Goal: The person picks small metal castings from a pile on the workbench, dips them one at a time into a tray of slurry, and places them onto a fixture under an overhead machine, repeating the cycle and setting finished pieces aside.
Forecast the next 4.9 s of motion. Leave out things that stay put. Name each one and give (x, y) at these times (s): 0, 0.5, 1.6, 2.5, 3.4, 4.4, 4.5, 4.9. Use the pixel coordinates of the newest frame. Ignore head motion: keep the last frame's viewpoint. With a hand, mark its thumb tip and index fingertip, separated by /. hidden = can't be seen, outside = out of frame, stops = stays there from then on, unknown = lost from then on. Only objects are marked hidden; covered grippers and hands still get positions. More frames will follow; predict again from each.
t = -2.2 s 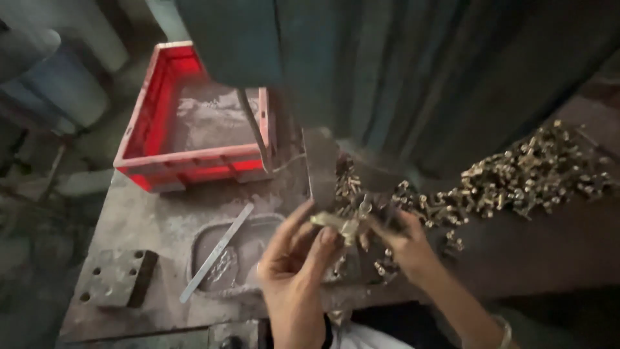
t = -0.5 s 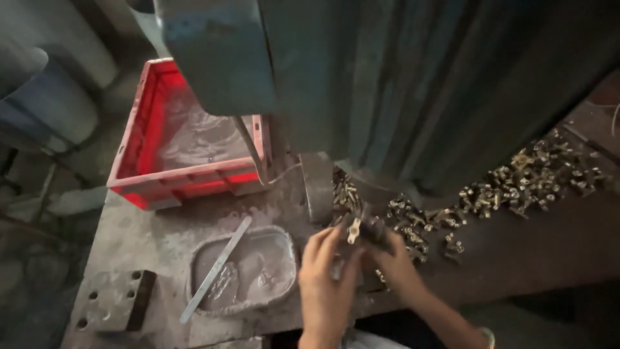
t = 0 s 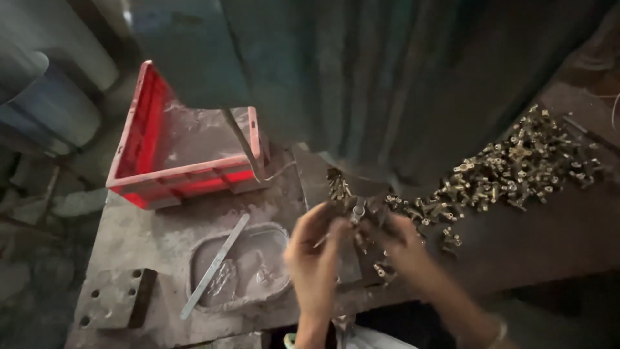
brass T-shaped casting: hidden (371, 254) hidden hidden (328, 257) stops
small brass pin: hidden hidden hidden hidden hidden (283, 263) (284, 262) (306, 277)
left hand: (340, 224)/(330, 204) (373, 261)/(372, 245) (375, 234)/(376, 224) (355, 290)/(366, 262) (386, 241)/(388, 238) (281, 271)/(281, 266) (282, 266)/(282, 261) (306, 287)/(302, 280)
right hand: (372, 221)/(365, 219) (363, 221)/(354, 221) (366, 219)/(357, 218) (367, 220)/(357, 219) (365, 218)/(357, 217) (362, 220)/(352, 223) (362, 226)/(352, 220) (361, 219)/(350, 215)

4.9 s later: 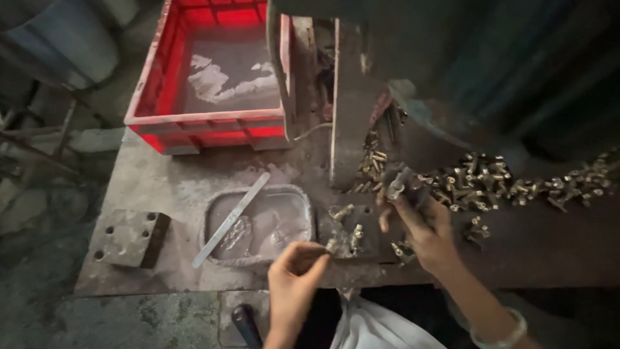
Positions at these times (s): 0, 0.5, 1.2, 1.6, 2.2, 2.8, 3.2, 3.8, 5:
dark hand tool with metal head: (406, 186) (405, 190) (409, 191) (403, 186) (387, 258) (387, 212) (409, 187) (389, 178) (382, 187)
brass T-shaped casting: (340, 212) (340, 212) (337, 235) (368, 205) hidden hidden hidden hidden hidden
brass T-shaped casting: hidden hidden hidden hidden hidden hidden hidden (400, 261) (386, 247)
small brass pin: (327, 248) (343, 261) hidden hidden hidden hidden hidden hidden hidden
left hand: (327, 258)/(323, 251) (352, 260)/(346, 253) (346, 246)/(339, 231) (366, 226)/(343, 187) (363, 265)/(361, 249) (377, 230)/(373, 205) (367, 225)/(364, 203) (400, 272)/(397, 255) (375, 270)/(390, 242)
right hand: (399, 197)/(387, 191) (398, 200)/(386, 191) (400, 197)/(387, 195) (398, 201)/(389, 193) (388, 268)/(386, 265) (382, 230)/(375, 213) (400, 193)/(390, 191) (373, 195)/(374, 193) (363, 208)/(390, 221)

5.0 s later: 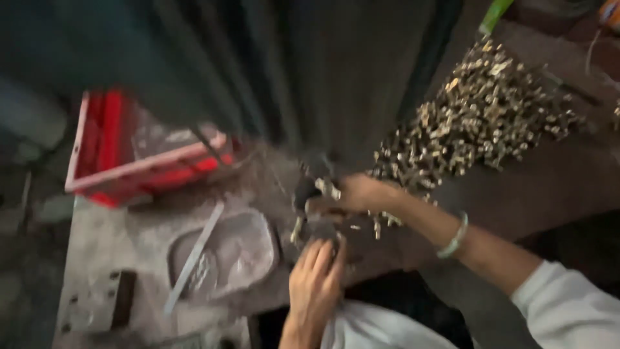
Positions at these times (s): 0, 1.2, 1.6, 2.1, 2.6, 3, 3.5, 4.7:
dark hand tool with metal head: (320, 189) (325, 178) (325, 182) (323, 181) (327, 178) (322, 183) (333, 202) (329, 197)
brass T-shaped casting: (296, 230) (296, 230) (296, 230) (296, 230) (276, 221) (284, 237) hidden hidden
brass T-shaped casting: (334, 244) (298, 240) (298, 240) (298, 240) (298, 240) (298, 240) hidden hidden
small brass pin: hidden (254, 247) (256, 252) (297, 256) hidden hidden hidden hidden
left hand: (333, 269)/(338, 239) (255, 254)/(255, 242) (255, 257)/(254, 247) (303, 264)/(297, 257) (291, 230)/(285, 226) (302, 246)/(290, 231) (313, 237)/(316, 210) (336, 224)/(305, 195)
right hand: (306, 213)/(335, 219) (303, 179)/(313, 192) (302, 181)/(310, 192) (302, 178)/(312, 193) (305, 177)/(313, 192) (305, 182)/(311, 199) (325, 219)/(325, 212) (318, 213)/(316, 196)

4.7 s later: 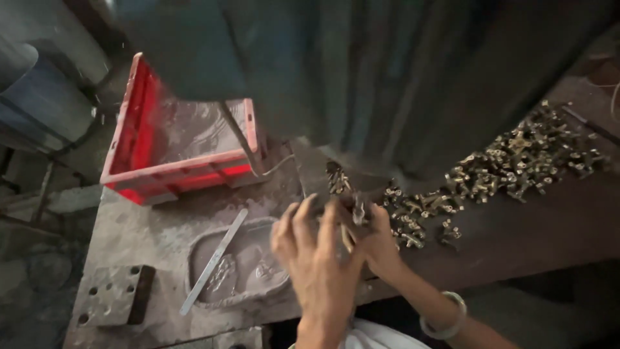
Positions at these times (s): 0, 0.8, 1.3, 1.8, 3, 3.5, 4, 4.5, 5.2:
dark hand tool with metal head: (355, 209) (329, 208) (347, 204) (348, 203) (352, 200) (353, 200) (355, 198) (354, 195) (361, 194)
brass T-shaped casting: hidden hidden (396, 262) (398, 274) (326, 257) stops
small brass pin: hidden hidden hidden hidden hidden (275, 261) (299, 266) (326, 262) hidden
left hand: (366, 237)/(338, 206) (400, 233)/(405, 218) (361, 258)/(365, 251) (372, 279)/(370, 260) (384, 251)/(385, 239) (274, 264)/(274, 255) (298, 276)/(296, 267) (330, 270)/(325, 261) (332, 248)/(332, 230)
right hand: (343, 224)/(341, 207) (328, 202)/(348, 228) (329, 216)/(360, 231) (332, 215)/(364, 236) (334, 206)/(349, 221) (331, 198)/(328, 206) (333, 195)/(340, 209) (334, 192)/(338, 200) (342, 189)/(343, 198)

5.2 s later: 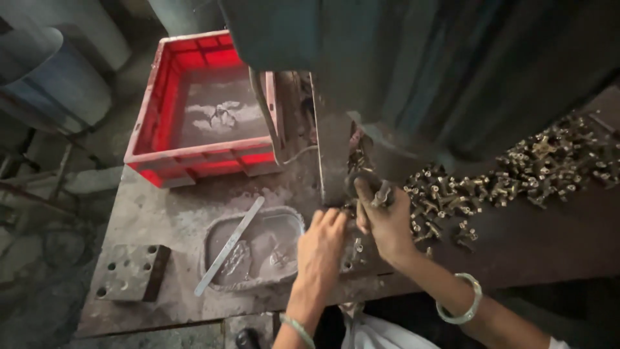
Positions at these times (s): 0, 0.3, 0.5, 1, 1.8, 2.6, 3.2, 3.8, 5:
dark hand tool with metal head: (375, 191) (369, 193) (371, 190) (373, 192) (374, 218) (368, 194) (373, 227) (381, 259) (388, 209)
brass T-shaped casting: (344, 209) (338, 208) (333, 227) (331, 230) (331, 235) (343, 218) (336, 228) (332, 235) (332, 235)
left hand: (343, 244)/(344, 226) (328, 222)/(331, 218) (327, 237)/(328, 230) (338, 243)/(332, 224) (337, 242)/(334, 224) (335, 221)/(313, 183) (354, 247)/(358, 226) (284, 263)/(288, 253) (436, 245)/(442, 224)
right hand: (357, 185)/(357, 194) (351, 188)/(352, 204) (356, 184)/(354, 195) (355, 185)/(356, 201) (357, 223)/(360, 215) (350, 195)/(361, 215) (366, 231)/(370, 216) (388, 295)/(379, 278) (373, 215)/(367, 222)

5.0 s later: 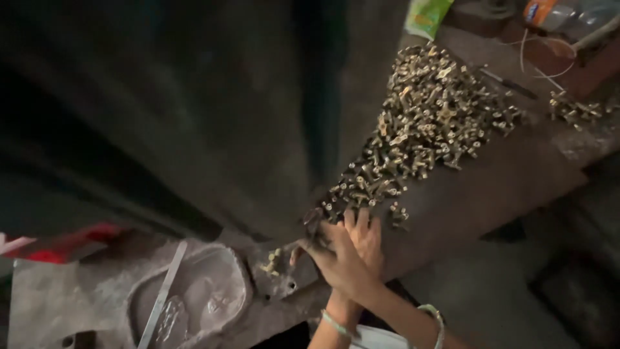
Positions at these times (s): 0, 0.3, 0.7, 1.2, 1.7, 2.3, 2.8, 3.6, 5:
dark hand tool with metal head: (314, 225) (307, 217) (298, 218) (306, 214) (303, 208) (307, 214) (307, 214) (302, 220) (324, 235)
small brass pin: hidden hidden hidden hidden hidden (230, 299) (239, 296) (289, 290) hidden
left hand: (374, 241)/(373, 219) (370, 236)/(378, 221) (350, 262)/(343, 249) (313, 295)/(315, 265) (326, 252)/(328, 238) (230, 309)/(230, 293) (233, 307)/(233, 299) (296, 292)/(282, 293) (278, 286)/(274, 263)
right hand: (299, 237)/(298, 243) (294, 232)/(298, 234) (293, 236)/(289, 233) (309, 231)/(296, 230) (304, 228)/(293, 222) (303, 228)/(293, 224) (300, 233)/(294, 230) (301, 232)/(291, 224) (317, 239)/(314, 231)

